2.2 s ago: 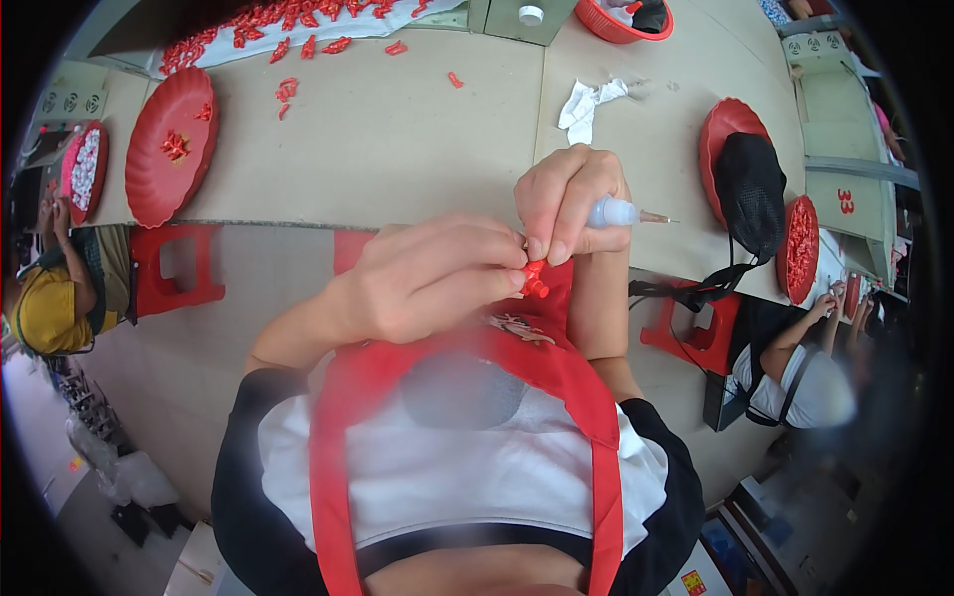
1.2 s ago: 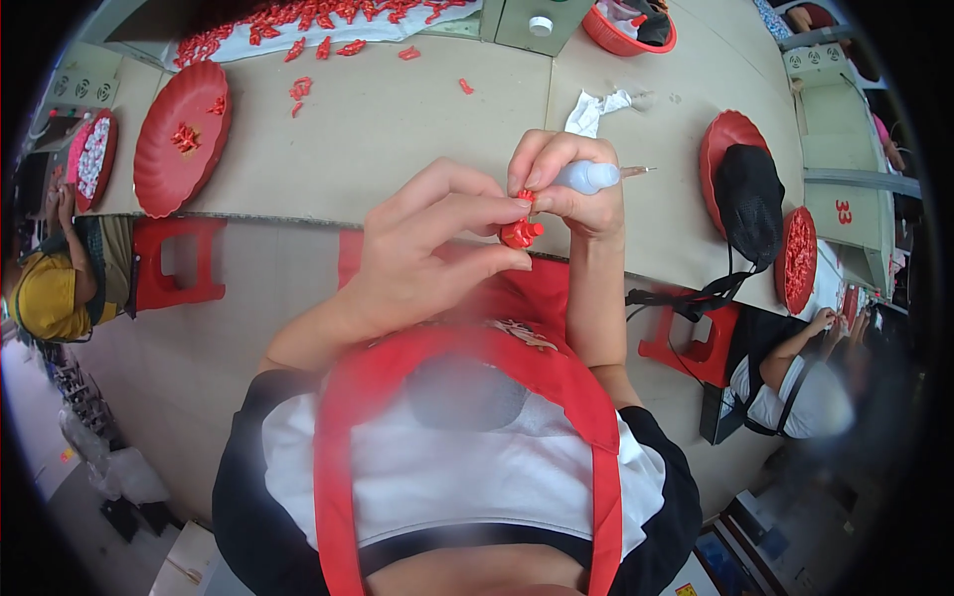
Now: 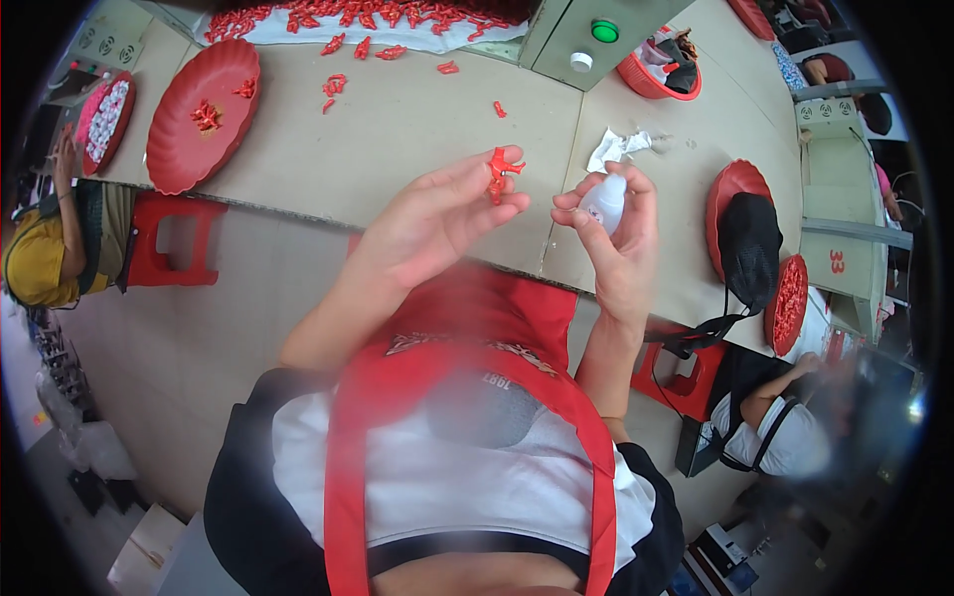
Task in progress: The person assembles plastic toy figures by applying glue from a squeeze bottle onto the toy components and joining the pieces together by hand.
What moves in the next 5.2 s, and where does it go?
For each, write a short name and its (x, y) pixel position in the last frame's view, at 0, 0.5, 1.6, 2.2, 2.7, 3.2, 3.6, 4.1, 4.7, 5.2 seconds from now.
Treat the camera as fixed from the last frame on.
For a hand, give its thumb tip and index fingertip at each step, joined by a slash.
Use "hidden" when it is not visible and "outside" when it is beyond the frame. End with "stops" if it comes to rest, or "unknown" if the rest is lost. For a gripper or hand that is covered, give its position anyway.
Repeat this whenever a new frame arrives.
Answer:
glue squeeze bottle: (602, 206) (622, 216) (580, 258) (577, 256) (574, 253) (571, 258) (571, 259) (574, 259) (571, 264) (567, 229)
red toy figure: (499, 173) (491, 165) (492, 155) (491, 156) (493, 157) (491, 157) (490, 158) (490, 158) (490, 163) (465, 154)
left hand: (479, 167)/(513, 158) (457, 154)/(510, 148) (490, 183)/(488, 139) (490, 185)/(487, 140) (493, 186)/(489, 139) (490, 185)/(489, 141) (486, 186)/(488, 142) (489, 188)/(487, 144) (488, 195)/(489, 146) (461, 181)/(465, 142)
right hand: (582, 208)/(605, 170) (604, 225)/(627, 189) (549, 241)/(590, 207) (550, 242)/(580, 206) (542, 233)/(578, 202) (538, 237)/(573, 206) (539, 241)/(573, 210) (542, 239)/(576, 208) (540, 243)/(571, 214) (538, 220)/(566, 175)

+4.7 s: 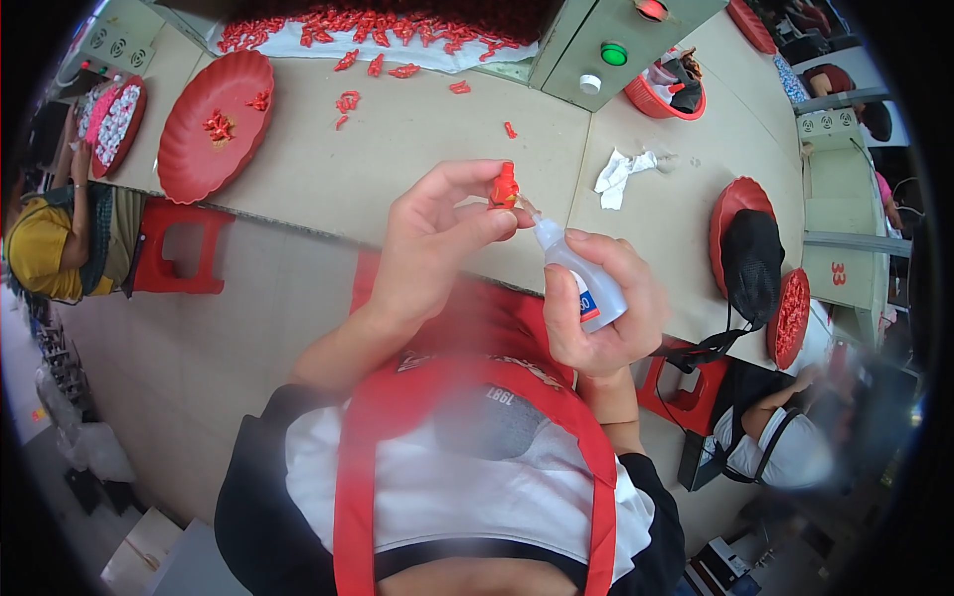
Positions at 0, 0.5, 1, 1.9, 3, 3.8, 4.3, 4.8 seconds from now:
glue squeeze bottle: (581, 285) (578, 252) (333, 37) (305, 6) (435, 125) (455, 188) (459, 175) (458, 171)
red toy figure: (504, 186) (480, 176) (303, 184) (255, 233) (337, 175) (371, 187) (383, 186) (386, 185)
handful of red toy parts: hidden hidden hidden (310, 32) (392, 134) stops
red toy limb piece: hidden hidden hidden hidden (373, 144) (392, 189) (398, 187) (401, 189)
left hand: (502, 217)/(503, 169) (476, 203)/(479, 164) (297, 200)/(306, 178) (248, 244)/(251, 223) (327, 196)/(337, 164) (373, 207)/(364, 165) (385, 207)/(378, 165) (390, 207)/(382, 166)
right hand: (552, 264)/(583, 238) (550, 242)/(578, 200) (310, 62)/(312, 57) (301, 29)/(309, 21) (385, 145)/(388, 137) (400, 196)/(405, 181) (399, 202)/(407, 182) (404, 207)/(413, 185)

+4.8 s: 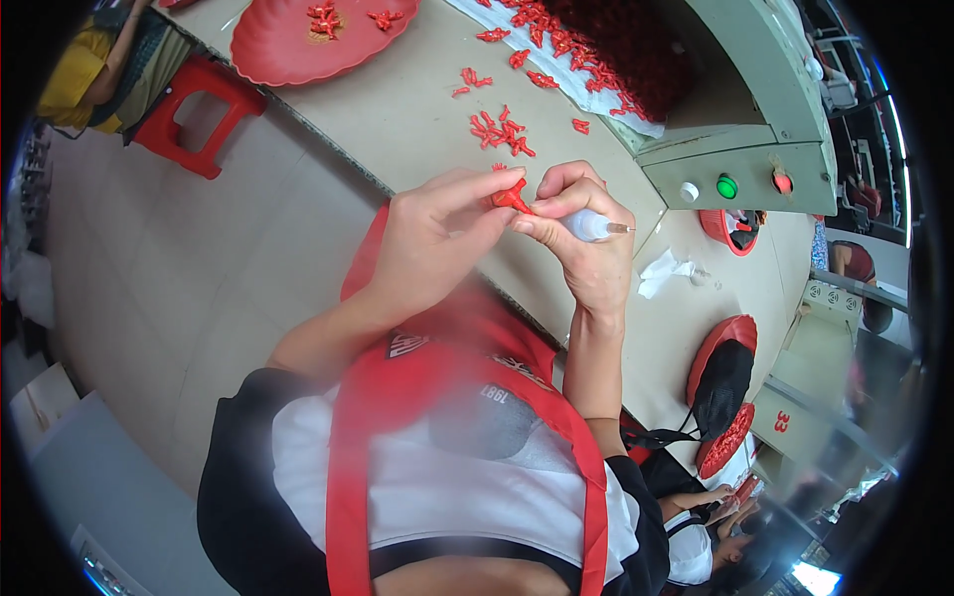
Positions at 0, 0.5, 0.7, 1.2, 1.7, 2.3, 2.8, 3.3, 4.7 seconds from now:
glue squeeze bottle: (586, 225) (585, 223) (586, 221) (583, 216) (568, 204) (570, 237) (567, 247) (578, 242) (615, 256)
red toy figure: (510, 195) (512, 187) (517, 183) (521, 178) (525, 168) (564, 193) (577, 200) (582, 187) (700, 284)
left hand: (500, 216)/(517, 175) (502, 214)/(520, 174) (503, 213)/(521, 173) (501, 210)/(522, 170) (499, 190)/(510, 162) (504, 192)/(528, 178) (510, 195)/(516, 165) (514, 191)/(521, 170) (578, 211)/(587, 197)
right hand: (517, 225)/(537, 211) (517, 227)/(535, 214) (517, 225)/(536, 214) (516, 221)/(535, 208) (508, 203)/(522, 190) (520, 227)/(556, 171) (526, 235)/(548, 178) (534, 222)/(557, 183) (602, 253)/(619, 235)

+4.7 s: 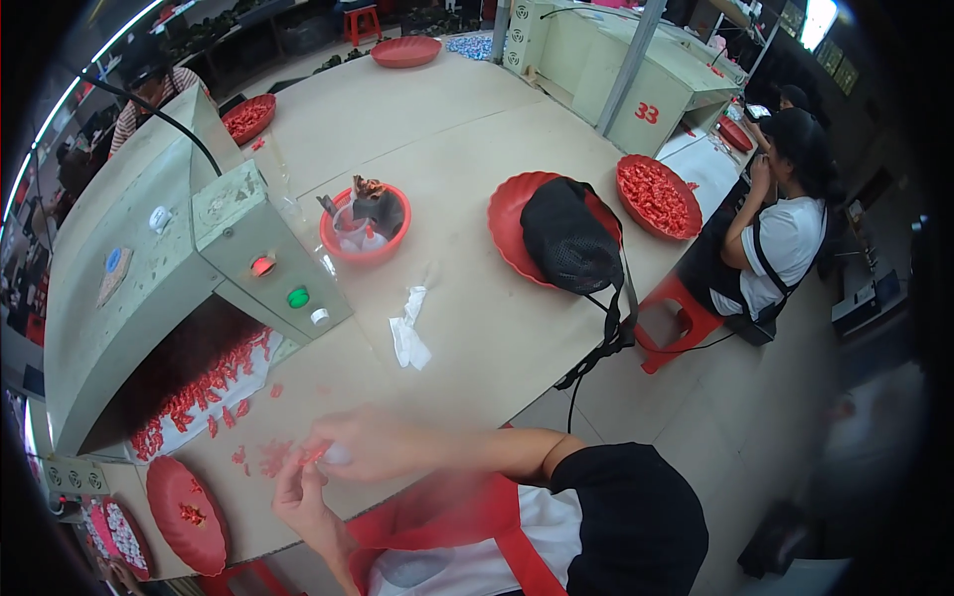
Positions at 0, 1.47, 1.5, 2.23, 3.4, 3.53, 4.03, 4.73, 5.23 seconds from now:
glue squeeze bottle: (337, 453) (350, 453) (349, 453) (346, 446) (348, 471) (344, 482) (340, 486) stops
red toy figure: (312, 453) (307, 484) (307, 484) hidden (185, 504) stops
left hand: (308, 465)/(301, 451) (313, 478)/(305, 464) (313, 478)/(303, 463) (189, 482)/(179, 483) (287, 486)/(273, 454) (282, 485)/(274, 456) (282, 486)/(276, 464) stops
right hand: (329, 469)/(319, 449) (334, 477)/(315, 452) (332, 477)/(315, 453) (337, 469)/(314, 443) (337, 479)/(324, 443) (335, 490)/(316, 459) (329, 489)/(308, 466) (327, 494)/(307, 474) (326, 495)/(305, 475)

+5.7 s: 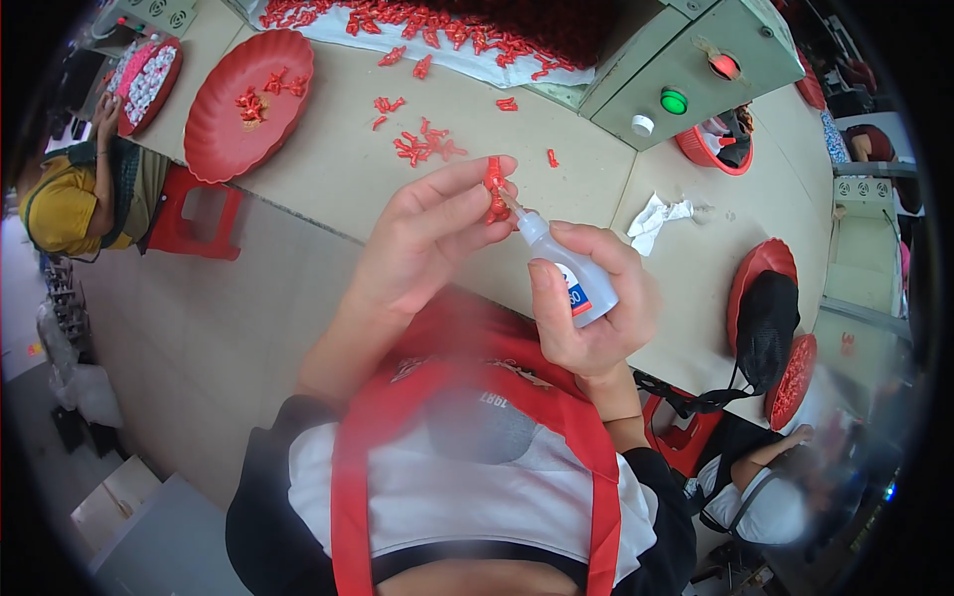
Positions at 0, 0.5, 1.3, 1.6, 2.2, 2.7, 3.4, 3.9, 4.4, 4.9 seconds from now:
glue squeeze bottle: (569, 277) (573, 281) (580, 282) (576, 281) (579, 281) (581, 284) (577, 281) (578, 279) (624, 235) (579, 170)
red toy figure: (495, 189) (499, 190) (501, 189) (502, 191) (501, 193) (501, 192) (499, 193) (497, 192) (477, 172) (443, 177)
left hand: (479, 189)/(504, 163) (482, 191)/(507, 164) (484, 190)/(509, 163) (486, 191)/(510, 165) (484, 194)/(513, 168) (484, 192)/(511, 167) (485, 196)/(508, 166) (485, 196)/(506, 167) (457, 175)/(484, 156) (423, 180)/(448, 161)
right hand: (537, 260)/(570, 229) (540, 263)/(574, 232) (548, 264)/(580, 234) (545, 266)/(578, 236) (547, 265)/(580, 234) (551, 267)/(581, 238) (548, 264)/(574, 231) (547, 263)/(570, 231) (603, 231)/(616, 191) (563, 175)/(573, 161)

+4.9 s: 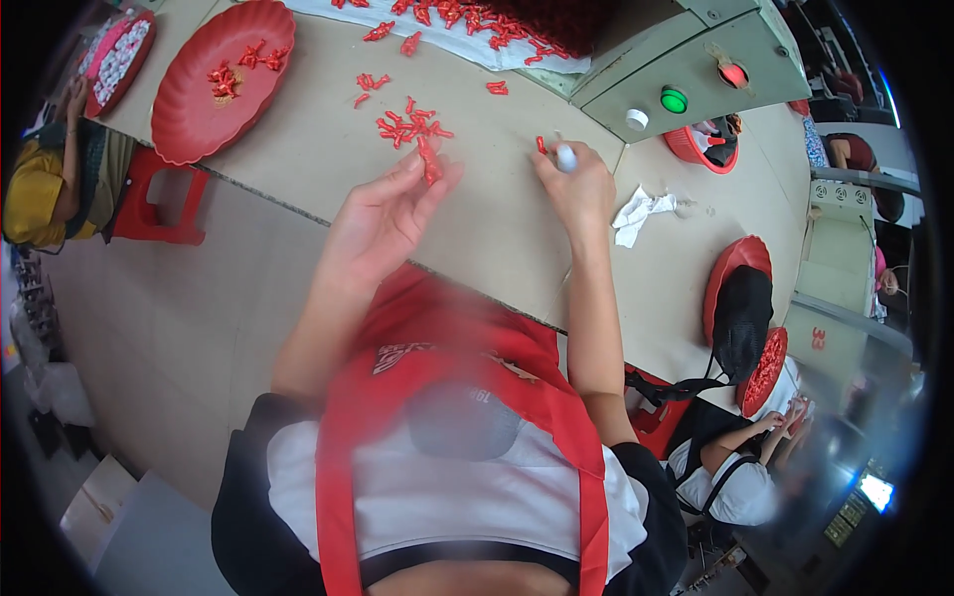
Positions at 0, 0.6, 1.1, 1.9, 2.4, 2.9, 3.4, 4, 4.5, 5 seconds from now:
glue squeeze bottle: (565, 158) (568, 210) (530, 258) (542, 248) (565, 247) (591, 255) (611, 263) (624, 256) (615, 257) (643, 252)
red toy figure: (429, 161) (473, 177) (475, 186) (468, 191) (501, 198) (529, 213) (554, 229) (573, 229) (556, 228) (572, 217)
small red toy arm piece: (541, 145) (502, 178) (488, 186) hidden hidden hidden hidden hidden hidden hidden
left hand: (409, 163)/(435, 143) (452, 180)/(468, 154) (461, 194)/(470, 165) (454, 202)/(460, 173) (478, 204)/(487, 174) (502, 212)/(511, 183) (528, 233)/(541, 199) (550, 233)/(563, 195) (533, 227)/(546, 199) (549, 219)/(562, 189)
right hand: (548, 163)/(559, 149) (519, 193)/(518, 179) (521, 216)/(507, 201) (506, 217)/(513, 207) (532, 222)/(544, 214) (558, 230)/(572, 227) (581, 243)/(592, 238) (595, 242)/(600, 234) (585, 241)/(589, 234) (597, 230)/(607, 223)

